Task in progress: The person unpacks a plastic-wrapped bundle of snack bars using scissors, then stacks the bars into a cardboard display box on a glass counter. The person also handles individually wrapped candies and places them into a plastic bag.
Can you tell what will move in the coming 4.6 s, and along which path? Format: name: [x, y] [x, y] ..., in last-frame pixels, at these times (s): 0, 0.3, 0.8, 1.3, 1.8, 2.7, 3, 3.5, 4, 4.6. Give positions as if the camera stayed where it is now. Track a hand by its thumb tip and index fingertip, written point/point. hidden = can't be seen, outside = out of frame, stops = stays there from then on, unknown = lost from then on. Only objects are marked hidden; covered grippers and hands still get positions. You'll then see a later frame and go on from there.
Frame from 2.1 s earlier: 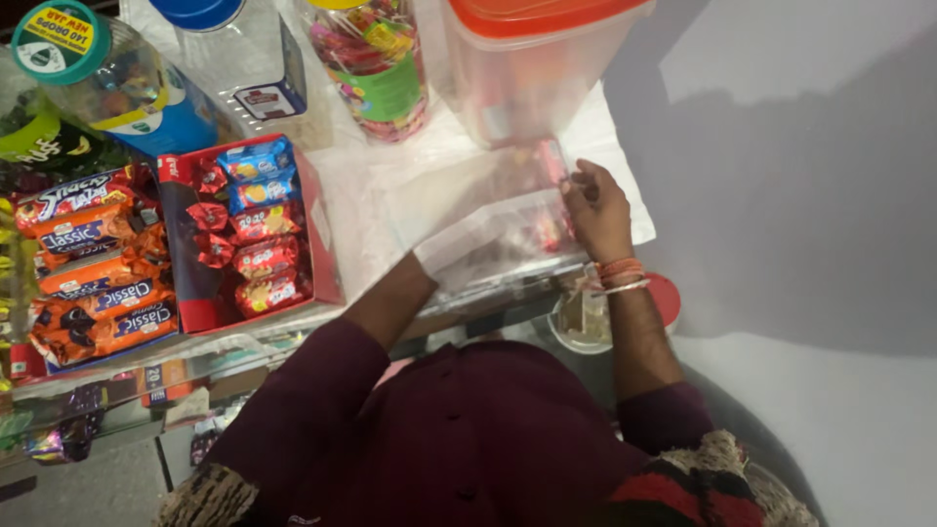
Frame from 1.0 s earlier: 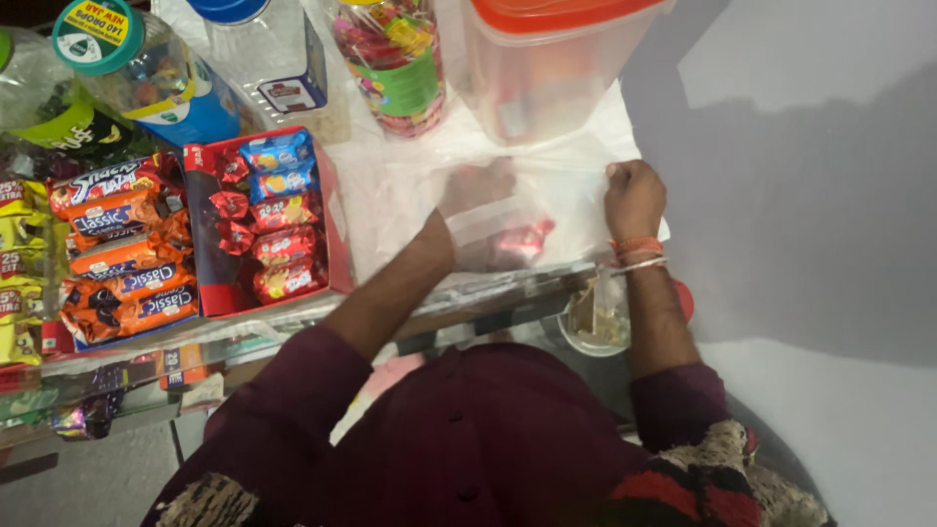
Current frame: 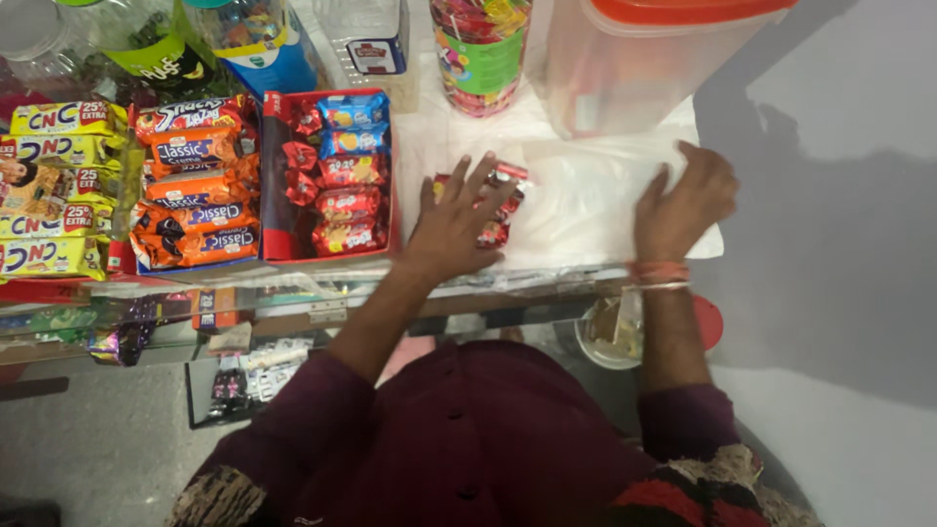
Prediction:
red snack packet: [495, 174] [490, 177] [483, 152] [476, 145] [490, 74] [235, 190] [217, 215] [202, 221] [199, 223] [208, 216]
red snack packet: [486, 205] [483, 208] [471, 182] [463, 188] [444, 152] [138, 235] [123, 247] [130, 243] [126, 241] [136, 239]
red snack packet: [483, 234] [484, 234] [469, 209] [465, 217] [455, 184] [130, 262] [117, 276] [119, 263] [115, 260] [126, 259]
left hand: [497, 259]/[511, 181] [502, 256]/[507, 166] [496, 231]/[462, 149] [487, 236]/[444, 176] [485, 201]/[417, 160] [49, 224]/[135, 201] [45, 237]/[121, 203] [53, 221]/[130, 195] [45, 217]/[129, 191] [52, 208]/[140, 197]
right hand: [654, 172]/[674, 147] [520, 203]/[532, 163] [509, 178]/[517, 138] [491, 158]/[488, 123] [503, 91]/[514, 57] [246, 202]/[212, 163] [224, 240]/[186, 202] [220, 246]/[188, 221] [208, 246]/[189, 211] [222, 242]/[211, 216]

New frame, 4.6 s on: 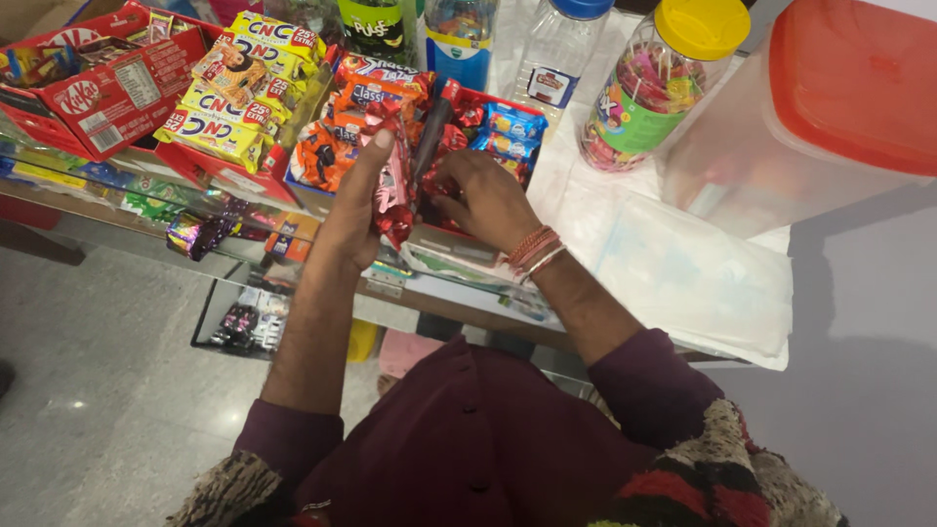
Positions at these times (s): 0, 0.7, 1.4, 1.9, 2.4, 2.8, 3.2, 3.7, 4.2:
red snack packet: [404, 179] [398, 163] [397, 132] [449, 81] [479, 100] [447, 124] [433, 137] [423, 151] [440, 151]
red snack packet: [389, 190] [385, 176] [380, 152] [392, 131] [370, 144] [364, 165] [358, 168] [360, 173] [373, 138]
red snack packet: hidden hidden hidden [425, 172] [390, 171] [382, 184] [374, 191] [374, 194] [388, 175]
left hand: [380, 136]/[414, 149] [377, 119]/[407, 130] [370, 100]/[409, 110] [370, 84]/[424, 97] [366, 105]/[402, 120] [370, 126]/[401, 145] [369, 138]/[396, 150] [374, 134]/[400, 154] [376, 94]/[411, 119]
right hand: [438, 204]/[442, 182] [444, 167]/[447, 161] [434, 119]/[433, 87] [449, 89]/[463, 59] [465, 104]/[482, 79] [438, 148]/[448, 107] [418, 158]/[423, 124] [419, 176]/[416, 134] [431, 177]/[431, 132]

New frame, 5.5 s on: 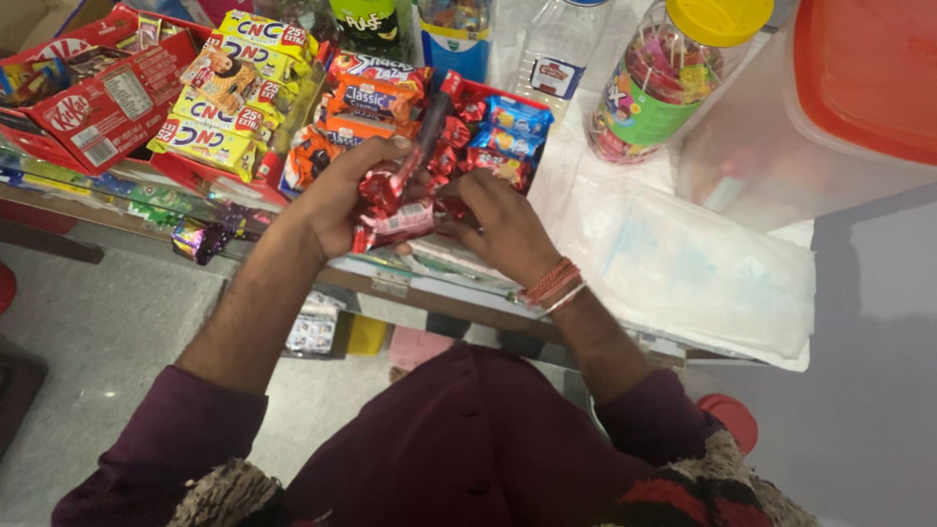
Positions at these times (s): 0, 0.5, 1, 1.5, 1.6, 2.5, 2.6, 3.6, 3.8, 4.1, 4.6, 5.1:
red snack packet: [389, 181] [388, 163] [352, 175] [345, 182] [343, 183] [344, 195] [345, 195] [407, 202] [405, 198] [418, 200] [401, 183] [403, 185]
red snack packet: [398, 224] [398, 207] [368, 216] [366, 222] [364, 223] [362, 237] [363, 237] [411, 244] [411, 239] [420, 241] [414, 226] [400, 236]
left hand: [393, 140]/[421, 166] [392, 124]/[426, 148] [347, 136]/[391, 160] [339, 148]/[381, 170] [337, 147]/[381, 171] [336, 157]/[382, 168] [337, 158]/[383, 167] [418, 167]/[453, 190] [412, 161]/[444, 183] [424, 164]/[453, 185] [394, 139]/[445, 155] [397, 141]/[443, 163]
right hand: [440, 227]/[449, 192] [444, 219]/[441, 183] [429, 230]/[411, 198] [419, 232]/[419, 212] [417, 229]/[415, 212] [480, 204]/[488, 175] [478, 211]/[487, 186] [496, 212]/[508, 211] [495, 212]/[508, 210] [496, 218]/[508, 211] [448, 199]/[465, 137] [400, 234]/[410, 128]

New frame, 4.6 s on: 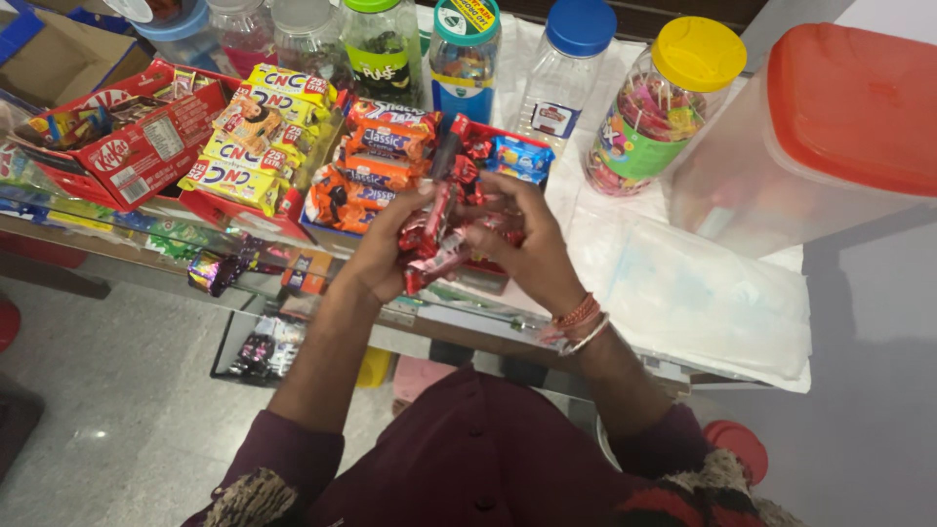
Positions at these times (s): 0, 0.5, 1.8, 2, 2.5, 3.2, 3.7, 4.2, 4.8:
red snack packet: [430, 222] [435, 225] [470, 157] stops
red snack packet: [439, 261] [427, 268] [408, 248] [407, 248] [416, 229] [446, 198] [438, 196] [449, 195] [457, 196]
left hand: [424, 184]/[466, 197] [426, 187]/[464, 204] [399, 222]/[407, 194] [402, 229]/[402, 192] [422, 235]/[397, 178] [421, 214]/[434, 181] [445, 213]/[422, 189] [457, 216]/[434, 201] [468, 224]/[444, 205]
right hand: [471, 236]/[485, 182] [429, 267]/[441, 177] [467, 173]/[479, 122] [464, 180]/[481, 129] [470, 182]/[493, 129] [443, 244]/[451, 163] [451, 239]/[463, 166] [490, 199]/[478, 158] [477, 174]/[475, 127]

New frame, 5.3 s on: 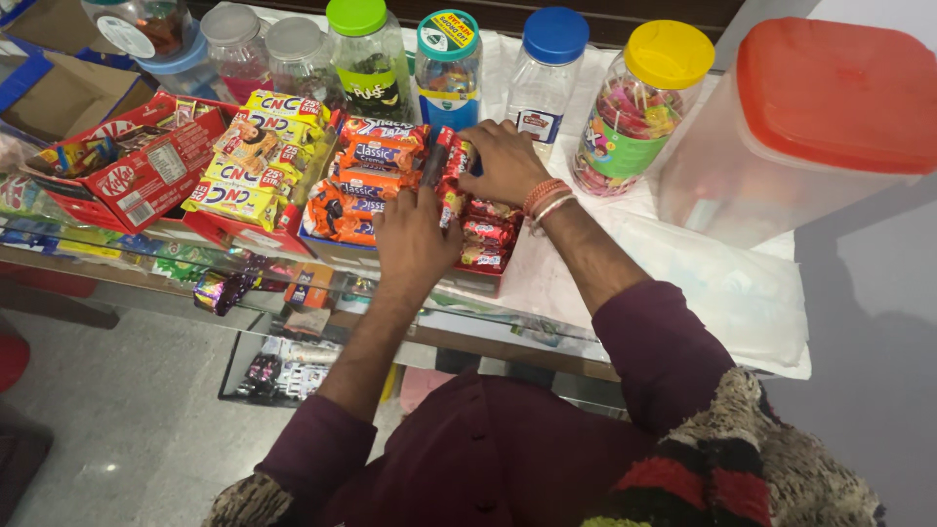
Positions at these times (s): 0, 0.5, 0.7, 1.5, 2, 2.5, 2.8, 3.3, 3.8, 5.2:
translucent white plastic bag: [717, 290] [717, 290] [717, 290] [717, 290] [717, 290] [717, 290] [717, 290] [746, 300] [900, 297] outside
clear plastic wrapper: hidden hidden hidden hidden hidden [587, 299] [587, 299] [587, 299] [587, 299] outside
left hand: [454, 223]/[431, 202] [441, 187]/[446, 158] [461, 179]/[470, 143] [430, 221]/[428, 180] [391, 247]/[397, 218] [526, 287]/[535, 265] [604, 331]/[614, 293] [683, 320]/[666, 285] [654, 257]/[634, 217] outside
right hand: [464, 183]/[463, 135] [499, 144]/[498, 118] [509, 167]/[509, 140] [525, 230]/[544, 202] [522, 226]/[525, 196] [646, 259]/[677, 231] [709, 313]/[752, 293] [807, 308]/[862, 305] outside outside

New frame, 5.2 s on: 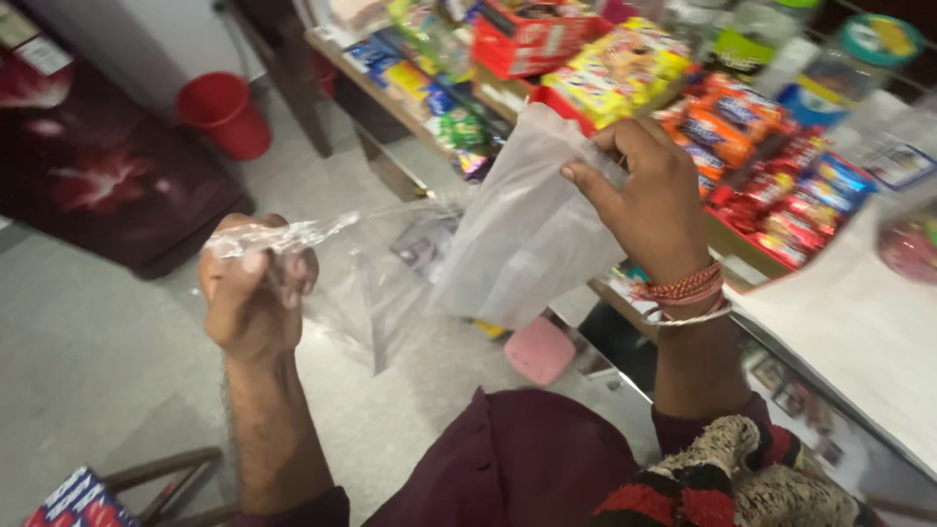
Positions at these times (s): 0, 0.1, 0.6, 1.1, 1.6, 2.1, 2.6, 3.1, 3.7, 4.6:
translucent white plastic bag: [530, 220] [461, 198] [309, 91] outside outside outside outside outside outside hidden
clear plastic wrapper: [359, 278] [326, 272] [361, 203] [339, 98] [248, 152] outside outside outside outside hidden
left hand: [251, 258]/[271, 250] [199, 260]/[221, 249] [295, 109]/[297, 98] outside outside outside outside outside outside unknown
right hand: [568, 171]/[599, 153] [494, 150]/[520, 129] [322, 81]/[333, 66] outside [76, 57]/[113, 59] outside outside outside outside unknown

